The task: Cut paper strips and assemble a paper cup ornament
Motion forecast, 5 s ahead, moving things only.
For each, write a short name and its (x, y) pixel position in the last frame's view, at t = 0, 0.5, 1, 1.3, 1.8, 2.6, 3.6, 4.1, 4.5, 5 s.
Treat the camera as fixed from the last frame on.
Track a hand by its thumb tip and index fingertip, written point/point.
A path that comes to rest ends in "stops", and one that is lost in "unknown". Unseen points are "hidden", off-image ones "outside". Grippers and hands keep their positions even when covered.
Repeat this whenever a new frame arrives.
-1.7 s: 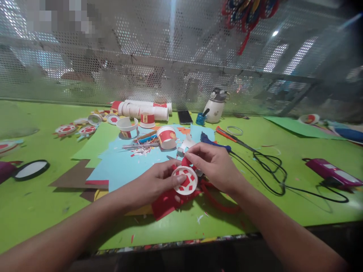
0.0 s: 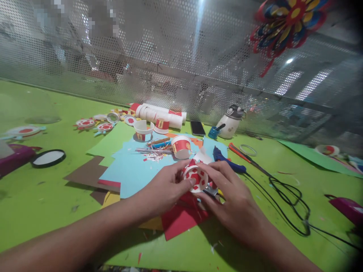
red and white paper cup ornament: (195, 178) (193, 177) (193, 178) (198, 177) (201, 182) (197, 182) (196, 186) (200, 190) stops
left hand: (204, 179)/(208, 169) (201, 179)/(205, 170) (203, 177)/(204, 171) (202, 177)/(205, 164) (200, 183)/(207, 164) (201, 171)/(203, 170) (204, 177)/(205, 179) (205, 183)/(208, 179) (207, 184)/(208, 179) (207, 184)/(206, 185)
right hand: (200, 190)/(196, 165) (198, 190)/(193, 165) (198, 189)/(194, 165) (210, 183)/(209, 168) (216, 180)/(212, 175) (204, 178)/(203, 180) (206, 172)/(204, 177) (206, 175)/(208, 182) stops

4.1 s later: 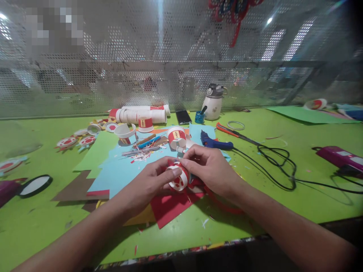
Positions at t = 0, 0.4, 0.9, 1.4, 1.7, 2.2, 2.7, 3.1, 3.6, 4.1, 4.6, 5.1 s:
red and white paper cup ornament: (178, 178) (177, 178) (177, 179) (168, 165) (167, 164) (167, 167) (167, 170) (167, 172) (168, 172) (166, 171) (163, 172) (168, 171)
left hand: (181, 170)/(187, 165) (183, 170)/(187, 165) (183, 170)/(186, 170) (169, 154)/(172, 157) (169, 154)/(171, 159) (171, 155)/(173, 164) (179, 165)/(170, 158) (177, 169)/(173, 162) (180, 168)/(173, 164) (180, 168)/(172, 164) (171, 158)/(172, 163) (172, 157)/(175, 149)
right hand: (180, 162)/(185, 167) (181, 162)/(184, 168) (180, 164)/(185, 170) (180, 162)/(184, 168) (177, 166)/(182, 172) (181, 168)/(184, 175) (180, 173)/(182, 177) (179, 174)/(182, 179) (179, 172)/(180, 178) (180, 173)/(177, 179) (176, 164)/(177, 163) (174, 169)/(175, 153)

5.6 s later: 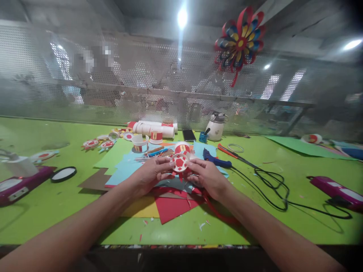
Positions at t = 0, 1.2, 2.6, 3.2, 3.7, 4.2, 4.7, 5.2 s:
red and white paper cup ornament: (180, 162) (175, 169) (187, 182) (187, 185) (172, 160) (176, 163) stops
left hand: (178, 163)/(179, 162) (175, 158)/(179, 160) (189, 184)/(185, 179) (190, 185)/(186, 182) (175, 160)/(173, 160) (180, 163)/(177, 160) (179, 161)/(178, 156) (180, 161)/(179, 154)
right hand: (184, 164)/(184, 166) (179, 173)/(181, 176) (186, 165)/(190, 171) (188, 163)/(193, 170) (184, 166)/(186, 171) (176, 174)/(181, 180) (175, 176)/(181, 183) (177, 174)/(181, 180)

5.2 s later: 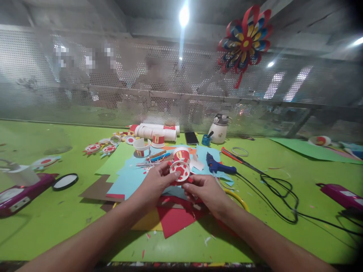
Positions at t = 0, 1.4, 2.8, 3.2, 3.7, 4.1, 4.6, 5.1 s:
red and white paper cup ornament: (180, 171) (177, 170) (187, 184) (188, 187) (184, 184) (176, 170) (180, 172) (179, 172)
left hand: (184, 171)/(183, 163) (180, 170)/(183, 164) (191, 184)/(191, 174) (191, 189)/(190, 173) (188, 184)/(188, 177) (181, 171)/(180, 163) (182, 172)/(182, 163) (182, 173)/(180, 166)
right hand: (181, 185)/(185, 191) (181, 191)/(186, 196) (199, 161)/(195, 170) (192, 173)/(194, 177) (211, 152)/(206, 158) (191, 167)/(191, 182) (180, 187)/(188, 195) (179, 188)/(185, 195)

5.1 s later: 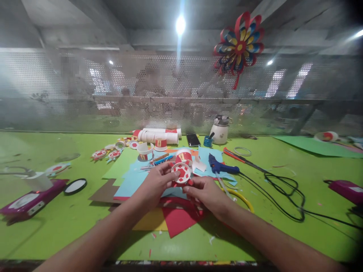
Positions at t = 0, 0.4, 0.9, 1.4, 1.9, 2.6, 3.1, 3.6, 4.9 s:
red and white paper cup ornament: (181, 173) (181, 173) (181, 173) (182, 174) (184, 176) (187, 182) (184, 178) (189, 176) (192, 171)
left hand: (184, 173)/(182, 167) (183, 173)/(183, 168) (183, 172)/(182, 167) (183, 173)/(184, 169) (186, 177)/(187, 174) (190, 180)/(189, 175) (187, 178)/(186, 171) (186, 176)/(190, 172) (187, 182)/(187, 162)
right hand: (182, 188)/(188, 195) (182, 187)/(189, 194) (182, 187)/(189, 194) (186, 179)/(189, 189) (186, 184)/(193, 193) (193, 171)/(193, 182) (199, 161)/(195, 179) (193, 172)/(193, 179) (199, 167)/(191, 169)

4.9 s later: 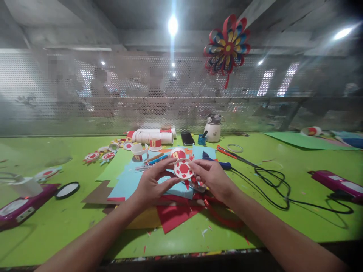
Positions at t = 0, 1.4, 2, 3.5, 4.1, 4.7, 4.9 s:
red and white paper cup ornament: (184, 168) (185, 175) (179, 178) (184, 181) (183, 180) stops
left hand: (179, 179)/(179, 160) (163, 166)/(173, 170) (178, 182)/(179, 173) (178, 193)/(184, 176) (179, 189)/(183, 177) (179, 184)/(181, 176) (179, 183)/(179, 175)
right hand: (190, 164)/(183, 166) (190, 172)/(184, 171) (187, 184)/(183, 176) (191, 190)/(186, 179) (189, 187)/(185, 178) (188, 185)/(184, 176) (189, 182)/(185, 172)

